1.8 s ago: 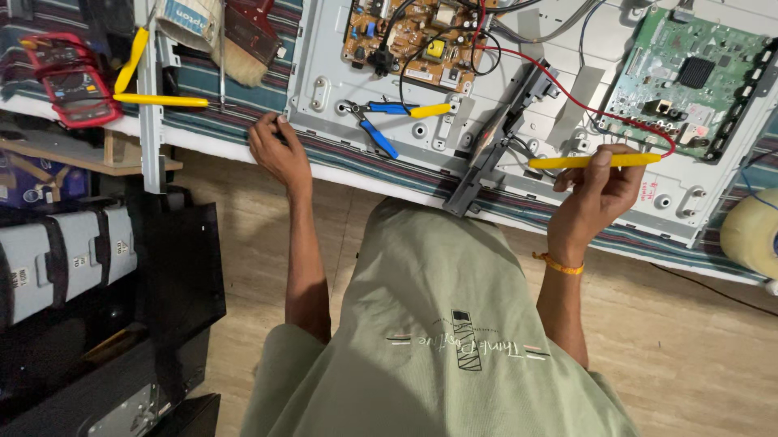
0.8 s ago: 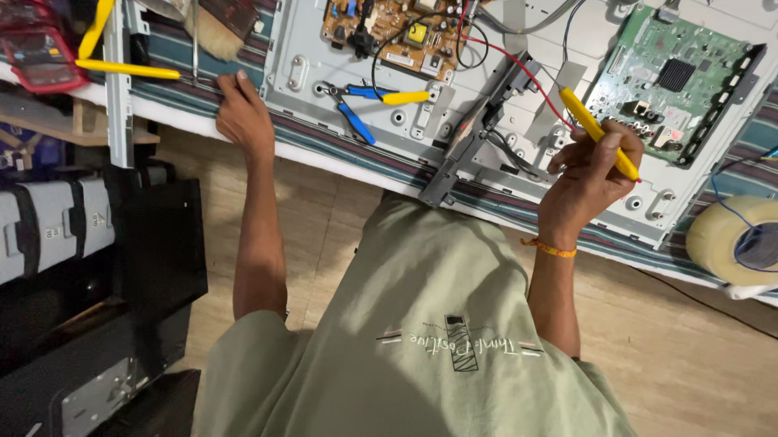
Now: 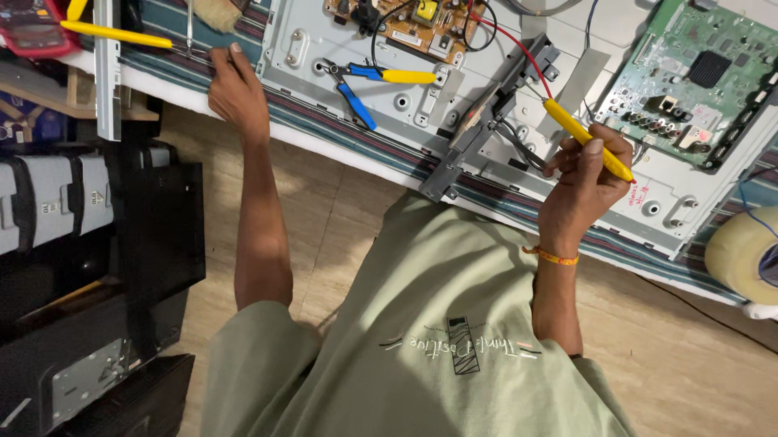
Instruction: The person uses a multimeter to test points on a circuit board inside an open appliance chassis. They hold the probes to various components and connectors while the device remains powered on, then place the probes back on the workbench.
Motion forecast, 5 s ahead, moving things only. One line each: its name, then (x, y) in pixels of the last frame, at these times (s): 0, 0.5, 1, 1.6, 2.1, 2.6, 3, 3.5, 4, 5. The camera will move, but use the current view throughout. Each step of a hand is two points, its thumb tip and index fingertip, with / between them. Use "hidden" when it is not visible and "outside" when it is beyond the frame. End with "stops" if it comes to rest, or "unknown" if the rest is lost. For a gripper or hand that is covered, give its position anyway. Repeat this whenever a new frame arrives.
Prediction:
yellow multimeter probe with red lead: (587, 140) (589, 154) (581, 155) (563, 160) (538, 169) (539, 161) (539, 159) (572, 171) (641, 148) (621, 131)
left hand: (230, 32)/(230, 44) (230, 30)/(230, 46) (220, 38)/(228, 52) (220, 37)/(230, 48) (221, 32)/(232, 49) (220, 32)/(227, 49) (220, 35)/(226, 49) (215, 40)/(220, 56) (211, 39)/(217, 61) (213, 38)/(215, 50)
right hand: (598, 142)/(596, 133) (619, 131)/(592, 148) (565, 135)/(572, 149) (535, 157)/(552, 163) (516, 165)/(530, 162) (523, 157)/(533, 152) (521, 157)/(533, 151) (550, 157)/(565, 165) (629, 145)/(641, 143) (614, 140)/(630, 128)

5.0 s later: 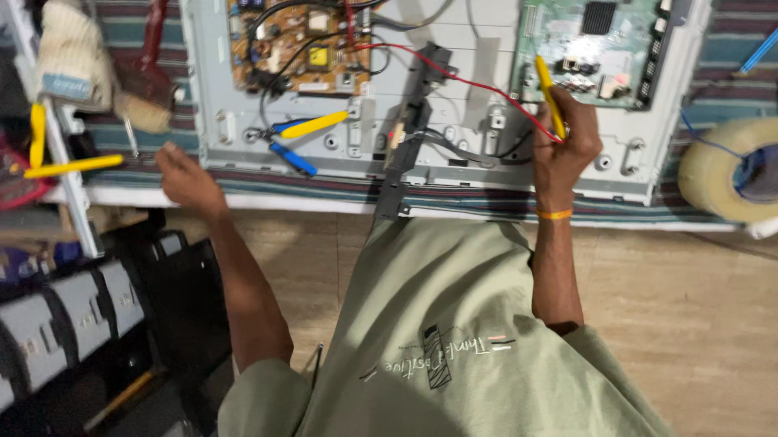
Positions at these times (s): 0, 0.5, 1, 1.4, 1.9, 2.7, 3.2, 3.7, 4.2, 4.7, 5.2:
yellow multimeter probe with red lead: (551, 97) (571, 81) (569, 79) (566, 79) (565, 80) (566, 79) (566, 80) (566, 79) (566, 78) (564, 80) (557, 86)
left hand: (163, 139)/(171, 147) (171, 132)/(178, 142) (166, 135)/(177, 145) (351, 174)/(340, 178) (414, 137)/(394, 125) (414, 135)/(395, 122) (415, 136)/(394, 121) (413, 136)/(394, 121) (414, 136)/(394, 121) (412, 135)/(394, 121) (407, 137)/(389, 123)
right hand: (548, 107)/(558, 92) (573, 104)/(575, 82) (576, 107)/(573, 85) (572, 110)/(568, 85) (573, 106)/(568, 86) (575, 105)/(567, 82) (575, 104)/(568, 79) (573, 103)/(570, 77) (574, 101)/(570, 77) (572, 103)/(568, 77) (556, 103)/(559, 84)

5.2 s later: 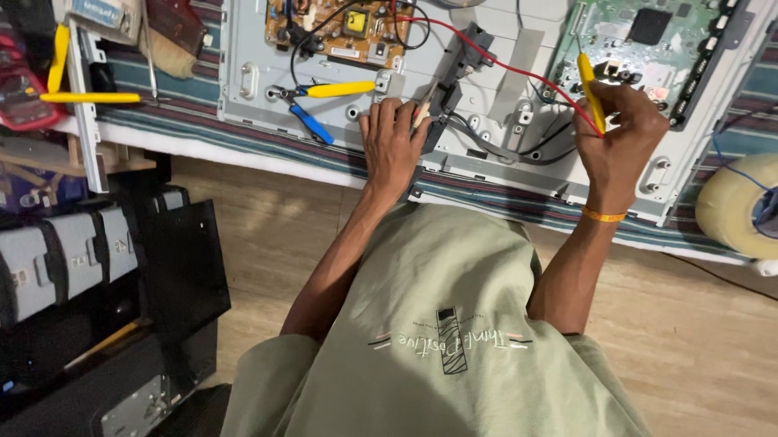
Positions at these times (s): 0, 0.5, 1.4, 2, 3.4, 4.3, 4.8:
yellow multimeter probe with red lead: (591, 92) (625, 69) (627, 47) (621, 43) (634, 36) stops
right hand: (587, 111)/(593, 90) (620, 66)/(630, 59) (617, 45)/(634, 36) (615, 41)/(629, 28) (631, 39)/(643, 24) stops

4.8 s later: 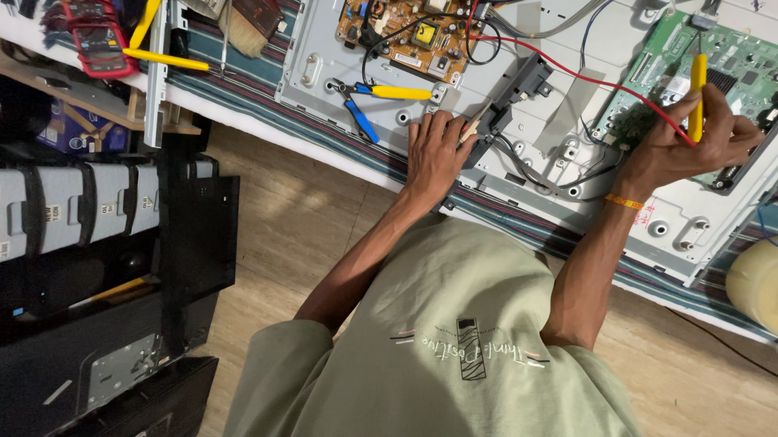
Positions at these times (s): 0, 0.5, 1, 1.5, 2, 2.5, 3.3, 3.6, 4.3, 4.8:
yellow multimeter probe with red lead: (697, 95) (699, 97) (700, 100) (689, 99) (691, 98) (690, 99) (688, 95) (692, 94) (686, 94) (729, 133)
right hand: (694, 94)/(707, 86) (707, 92)/(717, 86) (704, 94)/(717, 89) (687, 94)/(703, 88) (693, 94)/(702, 90) (691, 95)/(702, 89) (690, 94)/(703, 88) (695, 91)/(706, 87) (685, 92)/(703, 82) (715, 146)/(731, 127)

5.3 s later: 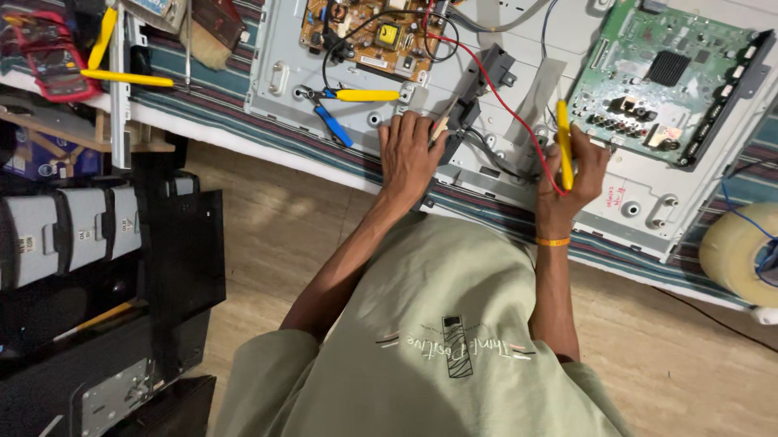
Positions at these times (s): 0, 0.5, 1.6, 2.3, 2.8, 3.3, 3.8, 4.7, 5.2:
yellow multimeter probe with red lead: (564, 143) (547, 132) (555, 127) (554, 124) (556, 125) (553, 128) (566, 134) (559, 132) (558, 137)
right hand: (558, 145)/(569, 133) (543, 130)/(547, 125) (552, 126)/(552, 124) (550, 123)/(552, 121) (550, 124)/(553, 122) (550, 127)/(553, 122) (558, 136)/(566, 126) (550, 136)/(560, 126) (551, 139)/(560, 127)

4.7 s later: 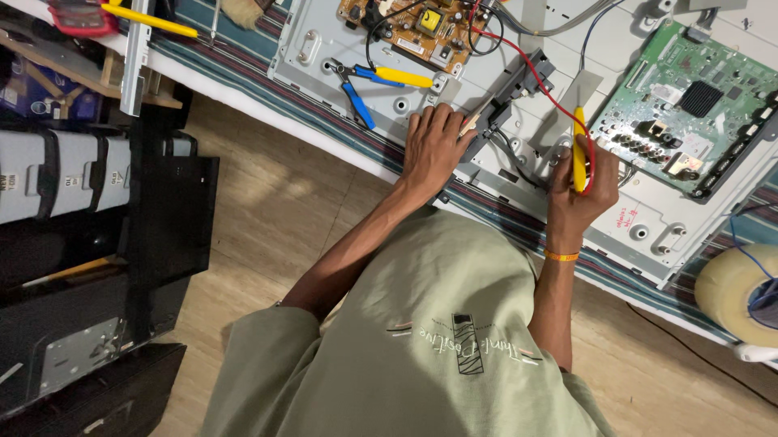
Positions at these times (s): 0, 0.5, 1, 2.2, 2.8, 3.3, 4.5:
yellow multimeter probe with red lead: (580, 147) (578, 152) (616, 152) (588, 163) (579, 154) (566, 161) (550, 162)
right hand: (570, 150)/(581, 141) (571, 153)/(582, 142) (607, 153)/(619, 145) (581, 157)/(588, 150) (578, 153)/(576, 144) (566, 166)/(559, 168) (566, 171)/(569, 171)

